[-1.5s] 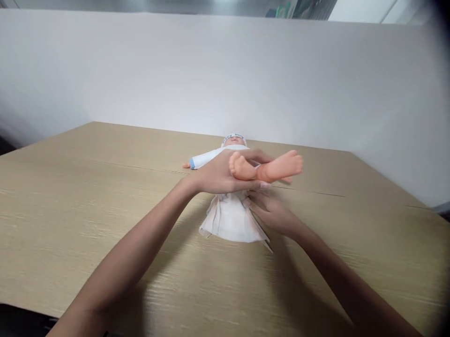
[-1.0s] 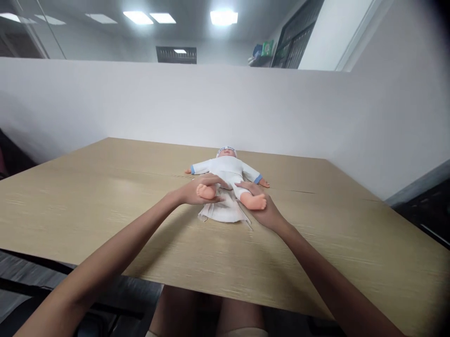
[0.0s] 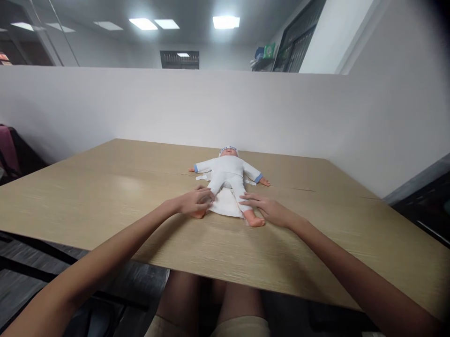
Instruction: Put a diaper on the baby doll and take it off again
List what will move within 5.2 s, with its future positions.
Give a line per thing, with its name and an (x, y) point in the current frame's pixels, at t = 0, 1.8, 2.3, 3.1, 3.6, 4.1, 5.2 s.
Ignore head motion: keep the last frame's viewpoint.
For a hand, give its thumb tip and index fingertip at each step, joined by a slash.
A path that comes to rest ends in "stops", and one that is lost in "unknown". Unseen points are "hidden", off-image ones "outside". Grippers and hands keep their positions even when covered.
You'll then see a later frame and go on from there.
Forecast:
white diaper with orange print: (225, 200) (228, 187) (230, 192) (230, 194) stops
left hand: (210, 206)/(215, 202) (221, 172)/(218, 180) (223, 168)/(223, 168) (246, 191)/(245, 181) stops
right hand: (255, 207)/(239, 204) (239, 174)/(236, 177) (255, 191)/(258, 194) (258, 192)/(264, 199) (239, 180)/(245, 187) (245, 187)/(242, 184) (257, 186)/(262, 195)

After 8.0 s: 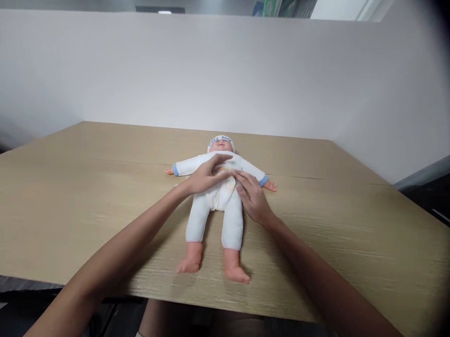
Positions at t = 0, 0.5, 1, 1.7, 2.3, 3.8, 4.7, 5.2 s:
left hand: (230, 175)/(231, 160) (161, 187)/(163, 182) (162, 196)/(170, 187) (181, 187)/(177, 186) (183, 173)/(175, 179) (189, 161)/(182, 173) (207, 166)/(203, 166) (214, 217)/(211, 215)
right hand: (238, 186)/(230, 172) (235, 187)/(228, 171) (196, 176)/(194, 170) (201, 171)/(206, 166) (202, 173)/(207, 163) (199, 173)/(201, 166) (210, 168)/(219, 173) (220, 197)/(220, 195)

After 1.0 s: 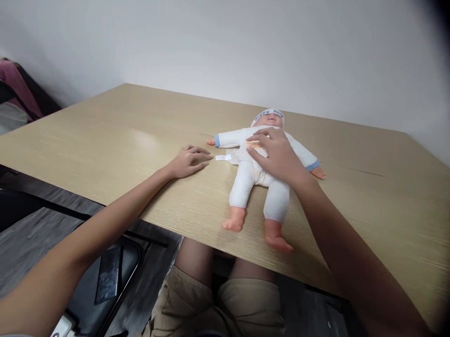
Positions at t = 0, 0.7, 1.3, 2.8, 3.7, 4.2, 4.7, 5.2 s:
left hand: (208, 164)/(213, 158) (226, 159)/(219, 157) (232, 145)/(221, 150) (244, 132)/(232, 144) (259, 141)/(252, 140) (268, 191)/(261, 189) (264, 183)/(251, 183) (261, 182)/(254, 182)
right hand: (250, 149)/(247, 143) (252, 145)/(258, 141) (253, 148)/(260, 137) (251, 146)/(254, 140) (262, 144)/(272, 150) (279, 172)/(280, 170) (269, 184)/(271, 187) (267, 193)/(266, 186)

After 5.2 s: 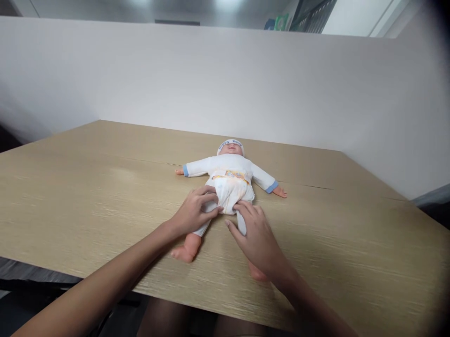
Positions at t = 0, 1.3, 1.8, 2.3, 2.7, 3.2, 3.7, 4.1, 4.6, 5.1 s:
baby doll in white outfit: (229, 180) (229, 180) (229, 180) (229, 180) (229, 180) (229, 180) (229, 180) (230, 181) (231, 181) (284, 311)
white diaper with orange print: (229, 192) (229, 195) (229, 194) (228, 193) (228, 194) (230, 194) (231, 194) (231, 194) (233, 195) outside
left hand: (223, 208)/(218, 209) (222, 208)/(215, 199) (221, 204)/(221, 198) unknown
right hand: (230, 219)/(229, 212) (237, 212)/(241, 212) (235, 213)/(238, 208) (234, 211)/(238, 211) (235, 208)/(239, 214) (235, 207)/(236, 208) (253, 209)/(249, 208) (257, 179)/(263, 166) (250, 176)/(255, 172) (295, 249)/(276, 223)

